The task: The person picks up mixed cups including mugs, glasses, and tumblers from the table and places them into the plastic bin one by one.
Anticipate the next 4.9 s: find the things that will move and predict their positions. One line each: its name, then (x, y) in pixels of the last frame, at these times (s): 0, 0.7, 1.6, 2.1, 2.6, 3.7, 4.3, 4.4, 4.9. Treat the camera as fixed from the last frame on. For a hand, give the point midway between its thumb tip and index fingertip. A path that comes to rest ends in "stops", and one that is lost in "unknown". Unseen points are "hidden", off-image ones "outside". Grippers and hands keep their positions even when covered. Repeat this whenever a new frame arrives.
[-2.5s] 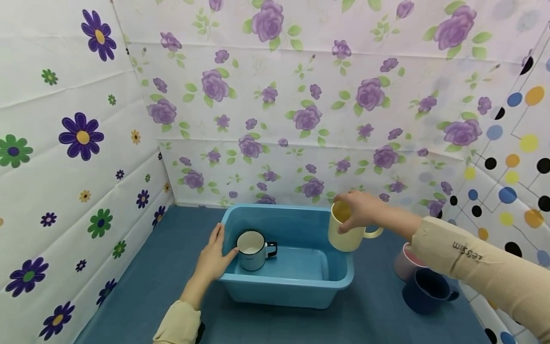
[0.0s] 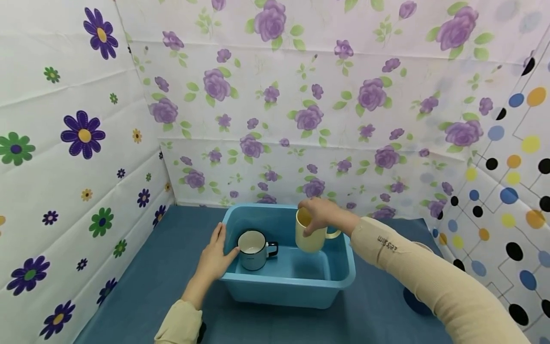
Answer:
pale yellow mug: (310, 231) (303, 237) (300, 242) (296, 245) (296, 249) stops
right hand: (297, 220) (290, 227) (288, 232) (283, 233) (283, 237) (282, 240) (282, 242) (281, 240) (283, 235)

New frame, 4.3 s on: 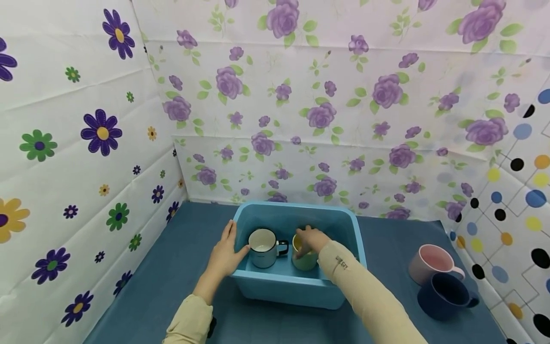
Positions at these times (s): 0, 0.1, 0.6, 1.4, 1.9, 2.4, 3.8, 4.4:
right hand: (292, 241) (291, 239) (293, 234) (295, 233) (300, 234) (307, 232) (329, 244) (337, 242)

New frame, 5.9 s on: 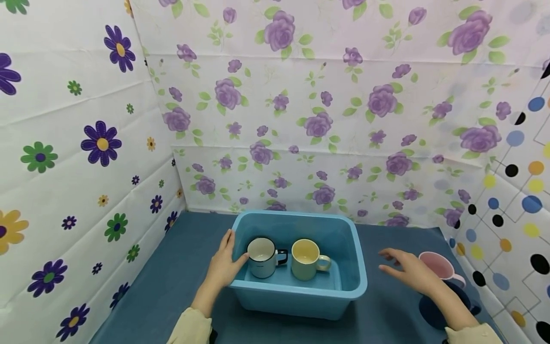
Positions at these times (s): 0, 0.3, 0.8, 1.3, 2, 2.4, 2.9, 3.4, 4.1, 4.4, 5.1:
dark blue mug: (443, 305) (443, 305) (443, 305) (443, 305) (443, 305) (431, 302) (438, 304) (432, 302) (438, 302) (433, 302) (432, 301)
right hand: (371, 261) (382, 265) (395, 270) (408, 274) (422, 286) (427, 297) (429, 298) (429, 298) (430, 302) (430, 299) (425, 293)

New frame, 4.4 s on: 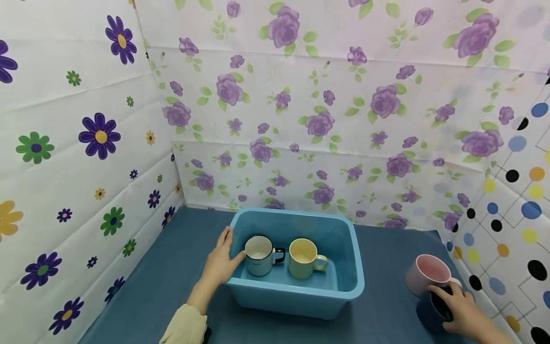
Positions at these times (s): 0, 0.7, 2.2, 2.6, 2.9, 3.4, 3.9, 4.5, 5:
dark blue mug: (438, 310) (434, 308) (411, 293) (404, 287) (399, 277) (395, 270) (391, 259) (374, 251) (356, 252)
right hand: (426, 302) (421, 296) (400, 281) (393, 275) (389, 266) (384, 260) (380, 248) (362, 239) (343, 241)

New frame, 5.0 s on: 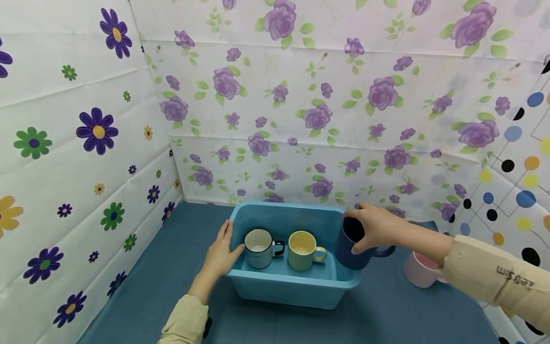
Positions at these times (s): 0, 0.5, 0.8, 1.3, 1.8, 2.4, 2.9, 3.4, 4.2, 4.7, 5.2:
dark blue mug: (354, 243) (339, 242) (329, 245) (314, 245) (300, 252) (278, 258) (269, 260) (263, 261) (257, 263) stops
right hand: (341, 233) (326, 232) (317, 236) (303, 236) (288, 243) (266, 252) (258, 256) (252, 258) (248, 262) stops

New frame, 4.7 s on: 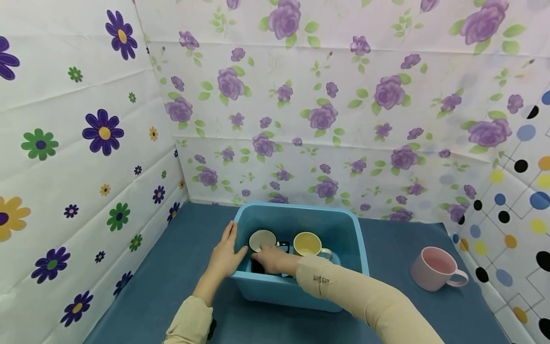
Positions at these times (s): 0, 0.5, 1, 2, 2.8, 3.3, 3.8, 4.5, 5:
right hand: (254, 262) (254, 263) (255, 265) (260, 264) (274, 252) (286, 248) (303, 246) (328, 247) (341, 243)

